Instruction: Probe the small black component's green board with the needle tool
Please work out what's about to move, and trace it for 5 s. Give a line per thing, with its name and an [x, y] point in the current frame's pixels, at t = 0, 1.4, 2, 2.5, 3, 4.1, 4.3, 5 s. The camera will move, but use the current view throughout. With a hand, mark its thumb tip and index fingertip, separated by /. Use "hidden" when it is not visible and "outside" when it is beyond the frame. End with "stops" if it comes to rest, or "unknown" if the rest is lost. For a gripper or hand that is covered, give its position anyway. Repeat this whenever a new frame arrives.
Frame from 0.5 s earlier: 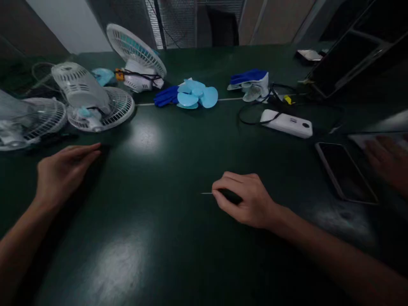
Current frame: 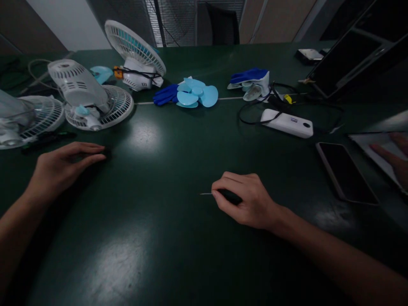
small black component: [105, 153] [179, 202] [201, 223] [105, 156] [108, 153] stops
tiny green circuit board: hidden [200, 213] [204, 227] hidden hidden hidden hidden hidden
left hand: [105, 159]/[103, 150] [184, 205]/[191, 198] [201, 235]/[212, 224] [114, 159]/[114, 147] [100, 155]/[104, 144] [94, 151]/[92, 145] [89, 149]/[88, 143] [92, 152]/[88, 144]

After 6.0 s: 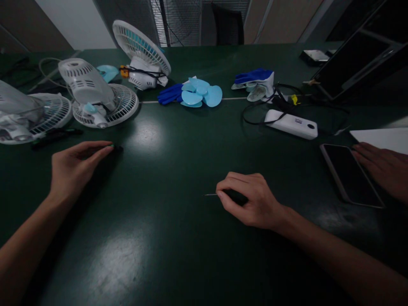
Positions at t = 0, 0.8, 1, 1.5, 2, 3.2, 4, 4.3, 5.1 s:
small black component: [115, 149] [115, 149] [115, 149] [115, 149] [115, 147] [189, 201] [192, 203] [151, 165] [118, 152]
tiny green circuit board: [113, 146] [114, 147] [111, 149] [111, 149] hidden [198, 198] hidden hidden hidden
left hand: [113, 152]/[109, 143] [114, 154]/[109, 147] [114, 154]/[108, 148] [112, 153]/[108, 147] [114, 154]/[113, 146] [198, 204]/[200, 199] [196, 210]/[203, 201] [150, 171]/[157, 162] [113, 163]/[114, 154]

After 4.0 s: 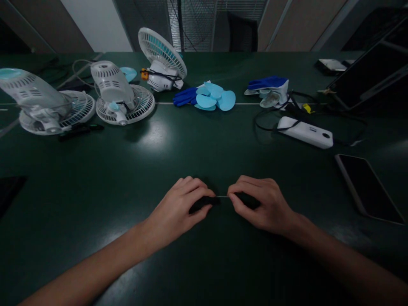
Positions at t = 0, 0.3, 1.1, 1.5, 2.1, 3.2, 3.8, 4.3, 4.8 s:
small black component: [205, 201] [167, 162] [136, 148] stops
left hand: [210, 209]/[216, 201] [166, 168]/[172, 160] [132, 158]/[132, 150] [120, 149]/[118, 143] [120, 144]/[116, 136] [134, 147]/[132, 138] [137, 149]/[132, 143] [137, 148]/[131, 141] [136, 146]/[129, 140]

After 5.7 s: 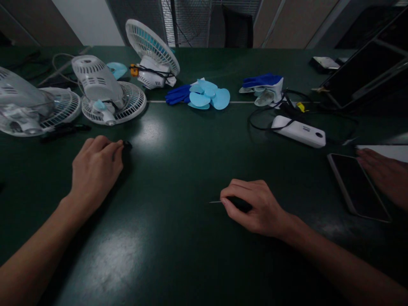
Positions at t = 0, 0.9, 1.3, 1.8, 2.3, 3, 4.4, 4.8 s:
small black component: [127, 146] [125, 146] [127, 145] [138, 151] [189, 199] [191, 205] [99, 141] [109, 144]
tiny green circuit board: hidden hidden hidden [137, 149] [193, 198] [198, 205] hidden hidden
left hand: [126, 149]/[123, 147] [123, 147]/[121, 144] [122, 149]/[122, 142] [135, 156]/[134, 149] [192, 204]/[197, 197] [197, 210]/[200, 204] [98, 148]/[95, 138] [105, 152]/[107, 140]

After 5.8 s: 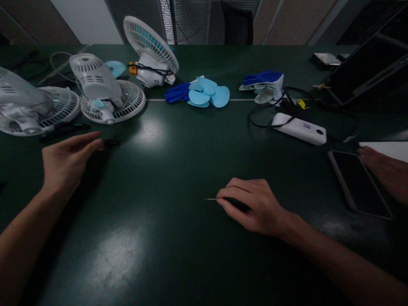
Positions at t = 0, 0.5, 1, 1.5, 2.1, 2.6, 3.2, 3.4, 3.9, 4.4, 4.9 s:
black-handled needle tool: [233, 202] [232, 202] [232, 202] [233, 203] [233, 204] [233, 207] [231, 207] [232, 205] [227, 209] [231, 206] [232, 206]
small black component: [113, 143] [113, 143] [113, 143] [115, 142] [129, 146] [192, 205] [190, 206] [189, 207] [187, 208] [193, 208] [113, 155]
tiny green circuit board: hidden [101, 141] [113, 141] [114, 141] [126, 145] [199, 204] [197, 205] [197, 207] [197, 209] hidden hidden
left hand: [105, 144]/[97, 133] [107, 145]/[99, 135] [115, 146]/[110, 138] [115, 147]/[109, 139] [130, 153]/[126, 143] [200, 210]/[204, 202] [200, 209]/[203, 204] [196, 208]/[203, 203] [195, 209]/[203, 204] [198, 211]/[204, 205] [120, 158]/[122, 150]
right hand: [222, 202]/[217, 199] [223, 201]/[217, 200] [223, 202]/[217, 201] [222, 203]/[217, 200] [223, 202]/[219, 201] [223, 207]/[219, 205] [221, 206]/[217, 205] [222, 207]/[217, 206] [218, 209]/[212, 208] [220, 206]/[215, 205] [220, 206]/[216, 205]

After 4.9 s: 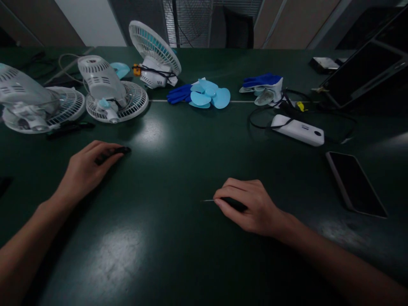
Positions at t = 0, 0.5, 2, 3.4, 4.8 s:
small black component: [118, 152] [112, 154] [122, 152] [111, 155] [108, 158]
left hand: [124, 156]/[126, 149] [117, 163]/[116, 149] [120, 158]/[123, 147] [117, 163]/[118, 147] [85, 156]/[87, 145]

